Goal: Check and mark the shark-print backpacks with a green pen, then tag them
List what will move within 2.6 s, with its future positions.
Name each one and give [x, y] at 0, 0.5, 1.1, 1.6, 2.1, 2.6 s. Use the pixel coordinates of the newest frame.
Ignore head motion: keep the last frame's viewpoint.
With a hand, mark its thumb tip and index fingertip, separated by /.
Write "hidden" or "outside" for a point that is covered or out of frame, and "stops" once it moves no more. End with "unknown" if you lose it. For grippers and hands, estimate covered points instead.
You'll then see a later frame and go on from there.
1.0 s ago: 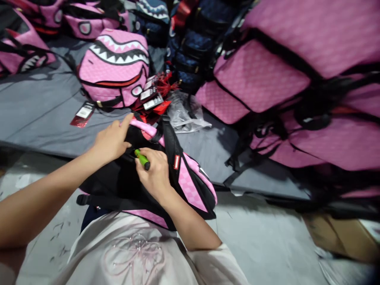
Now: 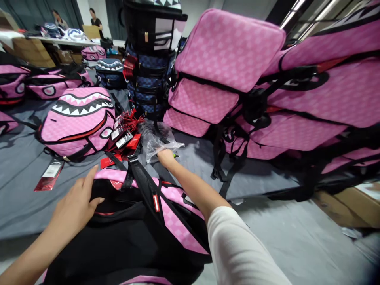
pink shark-print backpack with black back: [131, 230] [132, 235] [132, 261] outside [124, 252] [121, 246]
green pen: [175, 156] [180, 156] [174, 170] [136, 211] [130, 201] hidden
small black and pink card: hidden hidden [155, 169] [109, 207] [117, 206] hidden
left hand: [98, 192]/[94, 167] [98, 193]/[94, 166] [108, 193]/[98, 167] [108, 217]/[109, 212] [95, 223]/[67, 202] [100, 222]/[65, 204]
right hand: [154, 159]/[158, 154] [161, 162]/[163, 159] [155, 171]/[157, 169] [108, 219]/[128, 216] [131, 200]/[114, 194] [117, 212]/[115, 213]

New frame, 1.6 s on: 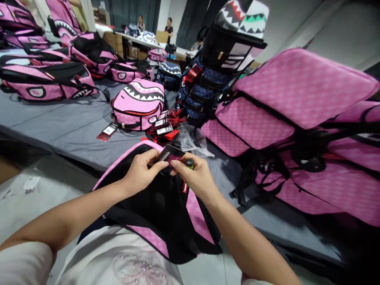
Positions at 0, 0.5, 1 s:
pink shark-print backpack with black back: [156, 202] [152, 198] [150, 193]
green pen: [189, 164] [169, 167] hidden
small black and pink card: [170, 156] [159, 166] hidden
left hand: [167, 161]/[165, 161] [137, 171]/[127, 149] [139, 173]/[125, 150]
right hand: [172, 159]/[178, 167] [171, 166]/[160, 157] [155, 171]/[151, 172]

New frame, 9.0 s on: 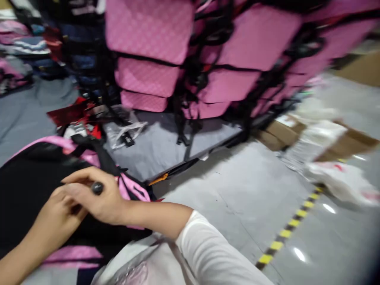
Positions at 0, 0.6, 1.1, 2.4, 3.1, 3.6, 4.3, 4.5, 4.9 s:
pink shark-print backpack with black back: hidden [65, 203] [62, 199] [70, 178] [80, 173] [80, 171] [81, 167] [81, 166] [81, 170]
green pen: [97, 188] [116, 164] [137, 167] [150, 165] [146, 161] [145, 154] stops
right hand: [60, 193]/[63, 190] [102, 176]/[102, 171] [120, 171]/[123, 168] [137, 168]/[141, 166] [134, 163]/[137, 164] [131, 162]/[136, 163] stops

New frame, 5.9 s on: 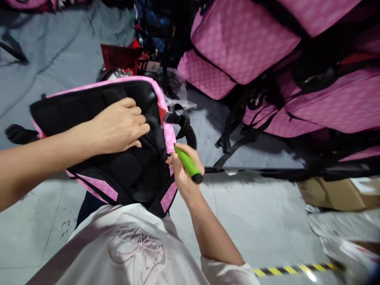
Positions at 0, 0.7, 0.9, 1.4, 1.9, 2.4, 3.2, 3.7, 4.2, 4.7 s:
pink shark-print backpack with black back: [113, 142] [141, 200] [137, 185] [142, 177] [141, 173] [138, 169] [135, 169] [137, 170] [138, 172] [145, 180]
green pen: [188, 163] [161, 184] [151, 194] [159, 185] [170, 164] [167, 157] [162, 157] [163, 159] [160, 159] [150, 174]
left hand: [145, 145]/[137, 138] [123, 155]/[133, 136] [128, 146]/[142, 106] [137, 152]/[171, 121] [146, 141]/[166, 114] [147, 137]/[165, 114] [147, 137]/[164, 114] [148, 138]/[165, 113] [147, 142]/[166, 112] [126, 154]/[142, 104]
right hand: [171, 157]/[173, 148] [147, 174]/[141, 173] [143, 182]/[134, 182] [149, 180]/[146, 174] [157, 161]/[159, 151] [156, 161]/[152, 155] [157, 159]/[148, 155] [156, 159]/[148, 155] [154, 160]/[147, 155] [139, 178]/[134, 172]

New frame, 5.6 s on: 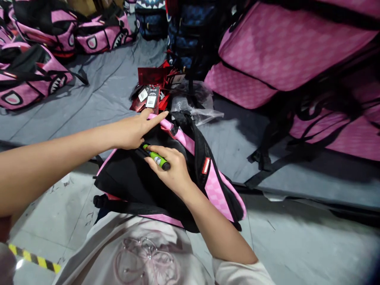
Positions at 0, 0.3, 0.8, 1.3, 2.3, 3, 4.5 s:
green pen: [156, 157] [156, 155] [157, 154] [158, 154] [155, 156] [158, 153] [251, 111]
left hand: [140, 138]/[166, 113] [141, 136]/[162, 106] [143, 136]/[158, 109] [141, 136]/[158, 108] [143, 137]/[158, 109] [143, 136]/[158, 108] [138, 139]/[151, 111]
right hand: [148, 158]/[147, 151] [149, 156]/[147, 151] [148, 154]/[147, 150] [147, 153]/[148, 149] [148, 152]/[148, 148] [148, 151]/[148, 147] [227, 113]/[218, 108]

